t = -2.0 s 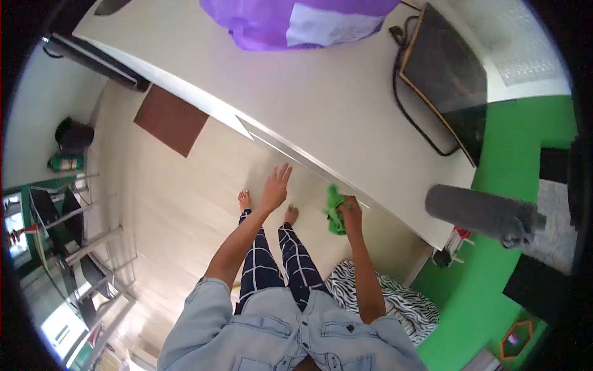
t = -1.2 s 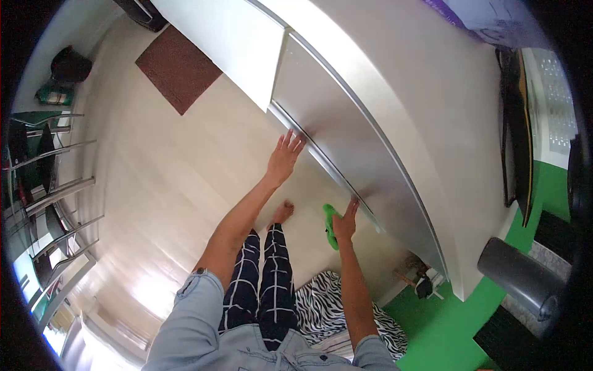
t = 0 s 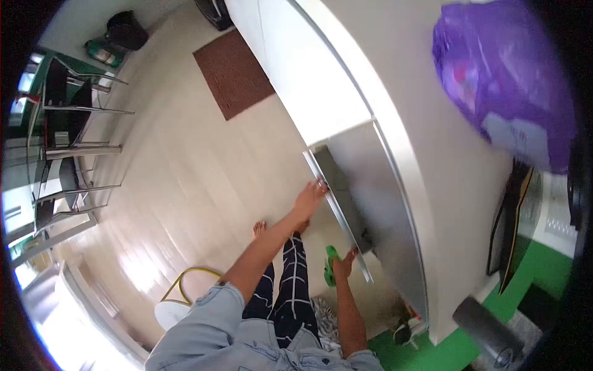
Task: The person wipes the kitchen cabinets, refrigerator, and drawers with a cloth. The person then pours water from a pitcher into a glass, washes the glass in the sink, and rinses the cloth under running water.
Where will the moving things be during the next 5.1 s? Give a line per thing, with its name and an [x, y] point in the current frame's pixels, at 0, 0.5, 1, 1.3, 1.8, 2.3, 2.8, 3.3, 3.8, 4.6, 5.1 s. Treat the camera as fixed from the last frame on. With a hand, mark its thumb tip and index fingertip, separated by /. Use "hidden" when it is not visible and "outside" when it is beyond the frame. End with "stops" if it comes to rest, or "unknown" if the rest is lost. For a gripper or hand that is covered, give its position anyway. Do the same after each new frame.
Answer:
green cloth: [331, 265] [248, 174] outside outside outside outside outside outside outside outside outside
left hand: [316, 200]/[328, 187] [185, 203]/[182, 184] outside unknown
right hand: [335, 255]/[353, 246] [302, 130]/[288, 101] outside outside outside outside outside outside outside outside outside

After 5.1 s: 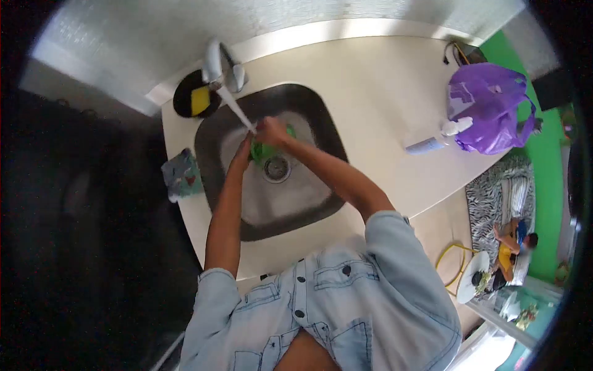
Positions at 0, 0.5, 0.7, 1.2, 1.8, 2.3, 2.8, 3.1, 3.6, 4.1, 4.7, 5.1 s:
green cloth: [267, 147] [261, 153] [277, 150] [288, 141] [309, 153] [283, 166] [274, 156] [273, 154] [288, 145] [290, 127] [265, 154] [265, 136]
left hand: [254, 131]/[260, 135] [242, 129]/[245, 130] [266, 122]/[263, 128] [257, 132]/[255, 136] [272, 121]/[271, 130] [269, 153]/[268, 147] [258, 132]/[253, 125] [268, 141]/[266, 124] [287, 149]/[286, 140] [281, 145]/[281, 139] [251, 133]/[244, 123] [238, 121]/[235, 115]
right hand: [257, 141]/[261, 131] [253, 132]/[256, 122] [287, 125]/[290, 121] [295, 116]/[298, 116] [314, 120]/[315, 124] [252, 137]/[258, 136] [233, 124]/[237, 116] [267, 135]/[268, 131] [282, 121]/[284, 116] [284, 97]/[289, 93] [240, 132]/[239, 125] [231, 114]/[231, 111]

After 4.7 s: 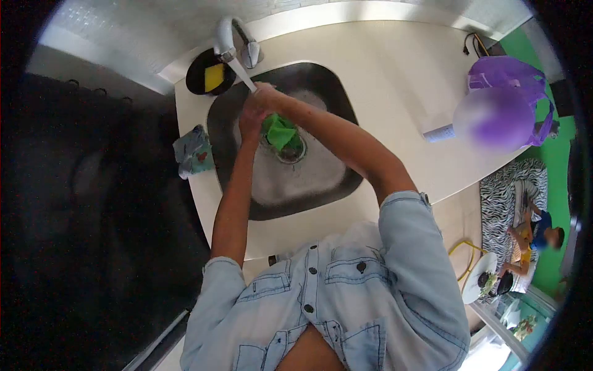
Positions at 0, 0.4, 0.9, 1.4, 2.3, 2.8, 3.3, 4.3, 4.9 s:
green cloth: [280, 133] [280, 114] [266, 115] [251, 116] [278, 128] [274, 123] [222, 141] [228, 132] [218, 139]
left hand: [266, 110]/[258, 101] [253, 98]/[250, 92] [261, 90]/[257, 100] [217, 82]/[223, 86] [240, 134]/[244, 136] [233, 116]/[239, 120] [197, 117]/[204, 121] [198, 112]/[206, 114] [183, 116]/[190, 118]
right hand: [254, 110]/[254, 103] [245, 90]/[245, 87] [281, 90]/[254, 69] [297, 119]/[293, 116] [287, 125]/[280, 118] [292, 116]/[291, 115] [277, 77]/[274, 79] [243, 143]/[244, 135] [260, 141]/[257, 140]

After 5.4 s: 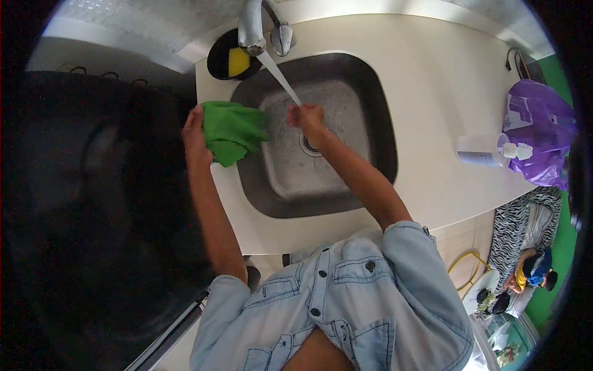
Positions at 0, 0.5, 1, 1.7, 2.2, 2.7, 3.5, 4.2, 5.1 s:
green cloth: [233, 131] [249, 126] [240, 127] [240, 122] [260, 118] [317, 103] [310, 115] [303, 129] [325, 143]
left hand: [199, 106]/[208, 106] [215, 100]/[224, 102] [208, 100]/[217, 99] [203, 96]/[213, 97] [240, 88]/[247, 87] [306, 67]/[299, 67] [285, 82]/[278, 62] [313, 122]/[305, 116] [338, 147]/[338, 147]
right hand: [295, 109]/[294, 108] [267, 138]/[264, 133] [282, 138]/[283, 135] [316, 133]/[316, 135] [283, 96]/[288, 87] [302, 104]/[297, 72] [305, 110]/[304, 99] [316, 105]/[301, 103] [309, 181]/[306, 179]

